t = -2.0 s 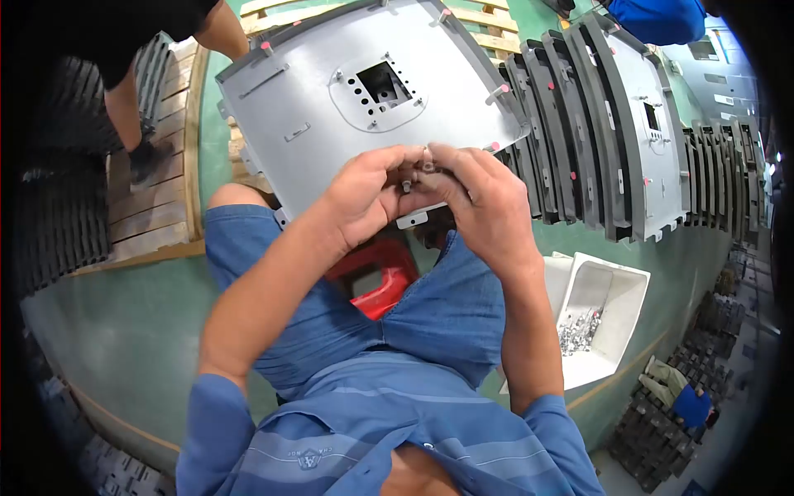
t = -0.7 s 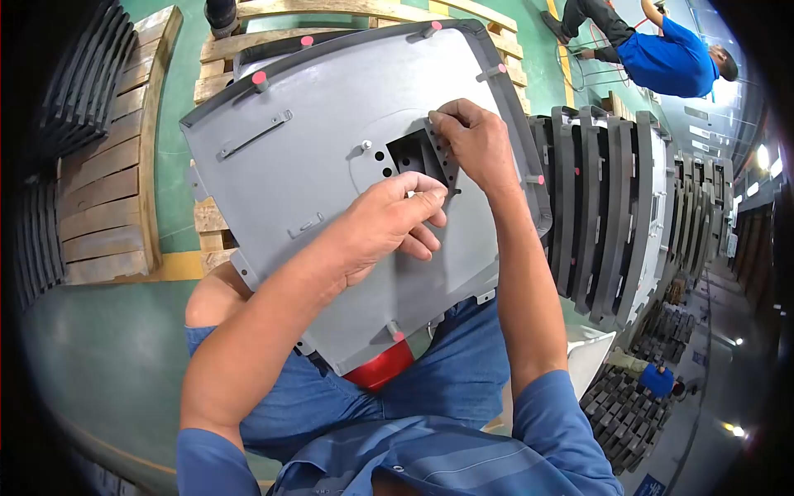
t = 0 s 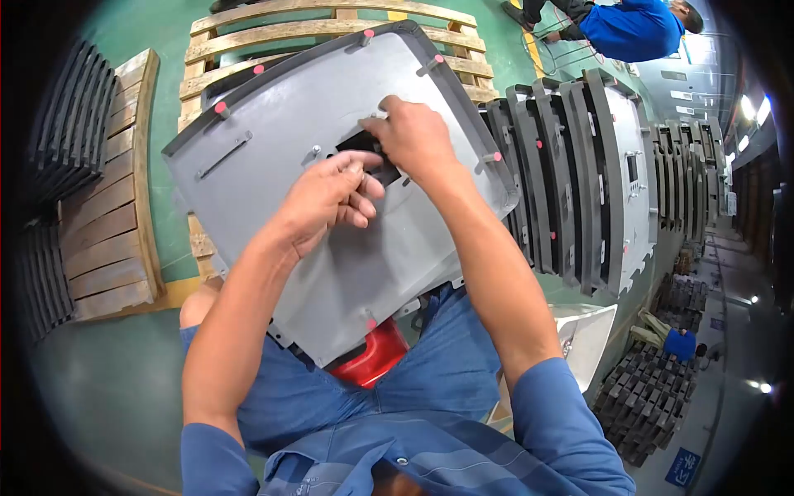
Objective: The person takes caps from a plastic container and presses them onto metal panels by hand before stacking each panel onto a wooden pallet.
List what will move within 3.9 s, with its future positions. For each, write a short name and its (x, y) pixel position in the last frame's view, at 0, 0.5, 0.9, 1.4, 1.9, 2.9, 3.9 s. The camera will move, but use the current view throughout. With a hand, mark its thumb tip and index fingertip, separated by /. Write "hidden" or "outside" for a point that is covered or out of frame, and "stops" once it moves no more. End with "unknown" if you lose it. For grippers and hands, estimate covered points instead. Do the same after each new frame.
small silver cap: (355, 167) (374, 210) (433, 179) (412, 179) stops
small silver cap: hidden hidden (344, 198) (334, 190) (366, 208) stops
left hand: (363, 163)/(378, 167) (366, 194)/(391, 197) (345, 212)/(349, 197) (338, 195)/(345, 200) (361, 212)/(364, 206) (366, 218)/(360, 214) (448, 365)/(457, 347)
right hand: (373, 120)/(389, 113) (377, 228)/(367, 220) (439, 180)/(430, 180) (419, 180)/(418, 175) (416, 183)/(418, 181) (413, 185)/(418, 184) (551, 353)/(550, 352)

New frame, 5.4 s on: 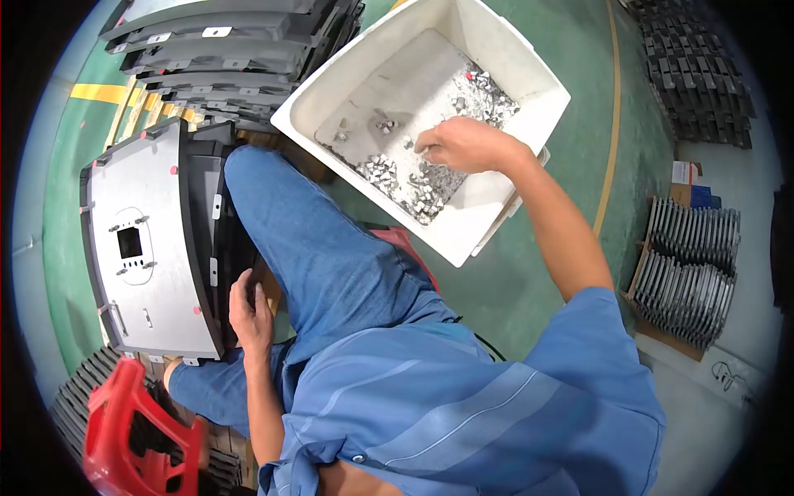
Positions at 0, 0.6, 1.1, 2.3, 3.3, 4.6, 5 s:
small silver cap: hidden hidden hidden (426, 184) (118, 318) (112, 306) (112, 307)
left hand: (256, 287)/(250, 272) (256, 286)/(251, 272) (259, 285)/(254, 271) (242, 290)/(237, 275) (208, 341)/(190, 329) (237, 350)/(232, 338) (238, 350)/(231, 334)
right hand: (431, 152)/(421, 145) (427, 152)/(419, 149) (448, 196)/(446, 196) (434, 187)/(434, 178) (115, 323)/(122, 312) (107, 308)/(112, 300) (109, 309)/(112, 300)

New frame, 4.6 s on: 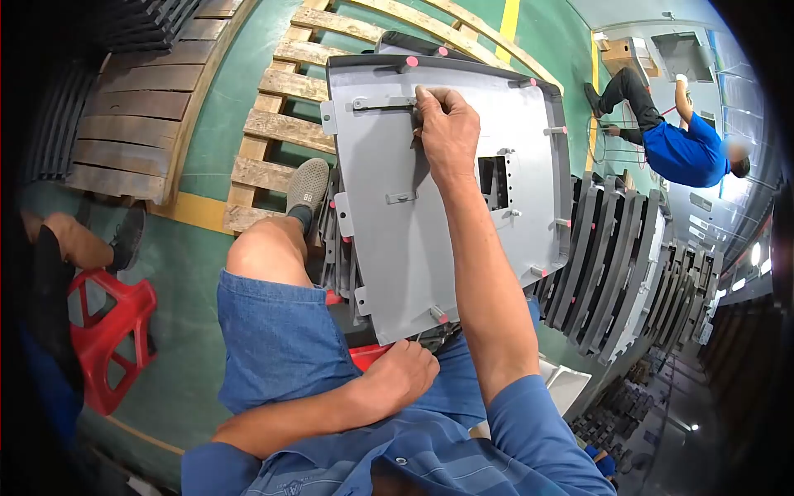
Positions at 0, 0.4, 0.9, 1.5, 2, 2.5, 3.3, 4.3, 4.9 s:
small silver cap: (416, 98) (413, 98) (407, 101) (413, 76) hidden hidden hidden hidden hidden
small silver cap: hidden hidden hidden hidden hidden (545, 402) (595, 392) (377, 98) (362, 100)
left hand: (417, 375)/(422, 363) (416, 376)/(424, 360) (415, 375)/(427, 360) (417, 370)/(421, 363) (454, 386)/(463, 380) (440, 359)/(447, 354) (427, 362)/(437, 356) (430, 376)/(427, 367) (429, 377)/(427, 366)
right hand: (420, 91)/(420, 100) (417, 94)/(421, 99) (410, 96)/(420, 99) (406, 103)/(411, 94) (568, 414)/(555, 408) (542, 407)/(541, 404) (594, 398)/(592, 393) (384, 99)/(384, 99) (370, 98)/(373, 99)

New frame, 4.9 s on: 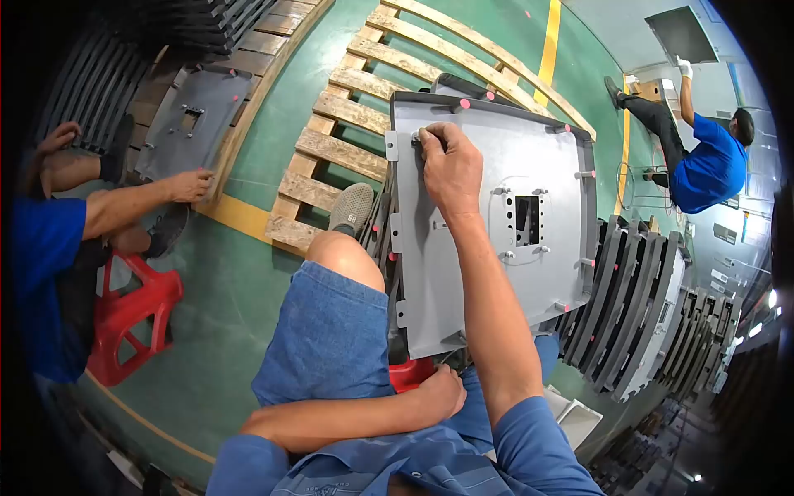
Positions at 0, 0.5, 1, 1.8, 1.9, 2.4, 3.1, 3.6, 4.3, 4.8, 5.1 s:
left hand: (449, 397)/(449, 387) (449, 398)/(449, 388) (450, 399)/(448, 391) (454, 399)/(453, 389) (455, 399)/(453, 389) (454, 399)/(452, 387) (453, 384)/(452, 379) (441, 399)/(445, 391) outside (169, 253)/(176, 263) (176, 373)/(190, 324)
right hand: (427, 133)/(429, 134) (423, 130)/(429, 134) (417, 131)/(430, 135) (411, 127)/(430, 138) (410, 125)/(431, 138) (406, 122)/(432, 139) (482, 249)/(485, 251) (553, 363)/(549, 363) (539, 363)/(536, 362) stops

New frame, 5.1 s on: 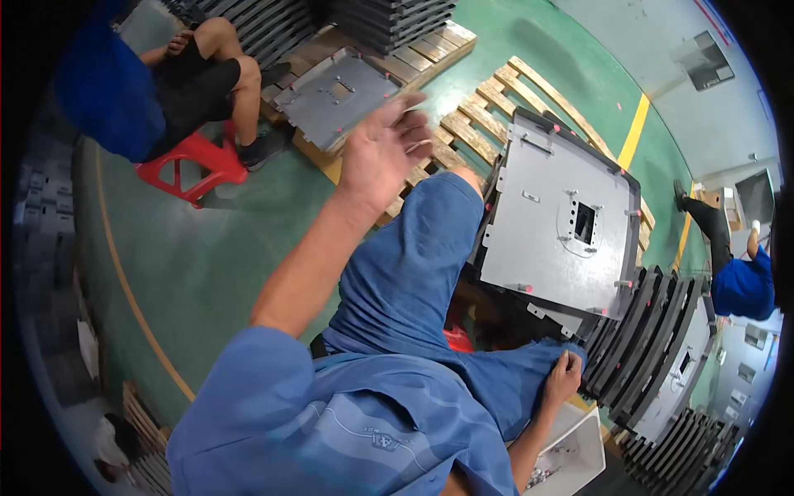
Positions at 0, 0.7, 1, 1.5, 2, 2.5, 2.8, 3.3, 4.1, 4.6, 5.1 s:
gray metal panel with square cutout: (560, 221) (560, 221) (560, 221) (560, 221) (561, 228) (553, 224) (554, 226) (554, 228) (660, 337) (675, 371) (672, 377)
left hand: (388, 112)/(414, 102) (594, 420)/(768, 233) unknown
right hand: (567, 352)/(567, 355) (557, 362)/(558, 364) (555, 365)/(556, 366) (569, 359)/(569, 358) (624, 319)/(616, 318) (625, 308)/(619, 300) (627, 308)/(621, 302) (626, 313)/(613, 311) (693, 437)/(689, 428) (688, 441)/(684, 439) (693, 436)/(686, 437)

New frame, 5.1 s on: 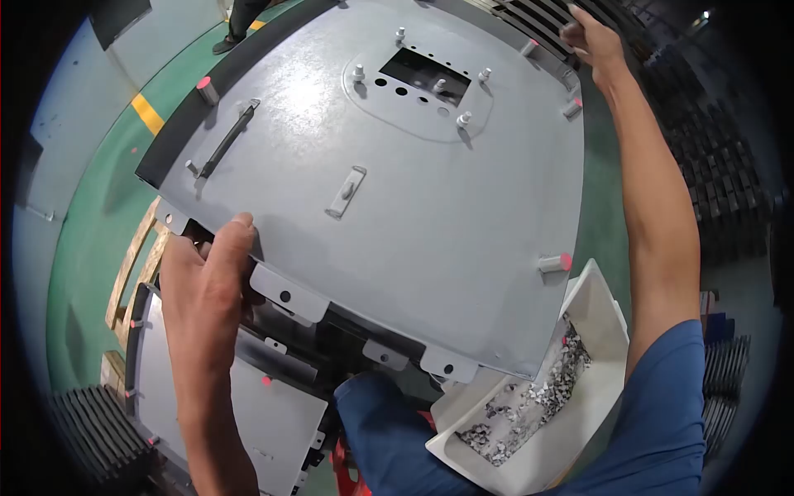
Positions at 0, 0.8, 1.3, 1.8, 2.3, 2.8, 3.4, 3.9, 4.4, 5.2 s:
handful of small silver caps: hidden hidden hidden hidden (544, 436) outside outside outside outside outside
few small silver caps: hidden hidden hidden hidden hidden hidden hidden (513, 396) (523, 388) (535, 393)
left hand: (235, 209)/(229, 245) (202, 201)/(217, 219) (176, 474)/(179, 464) (208, 482)/(203, 475) (207, 481)/(202, 471) outside outside outside outside outside
right hand: (570, 12)/(567, 29) (568, 75)/(574, 81) (605, 356)/(607, 351) (502, 442)/(508, 430) (551, 434)/(545, 430) outside (537, 387)/(534, 378) (515, 402)/(518, 391) (522, 396)/(530, 387) (534, 397)/(536, 388)

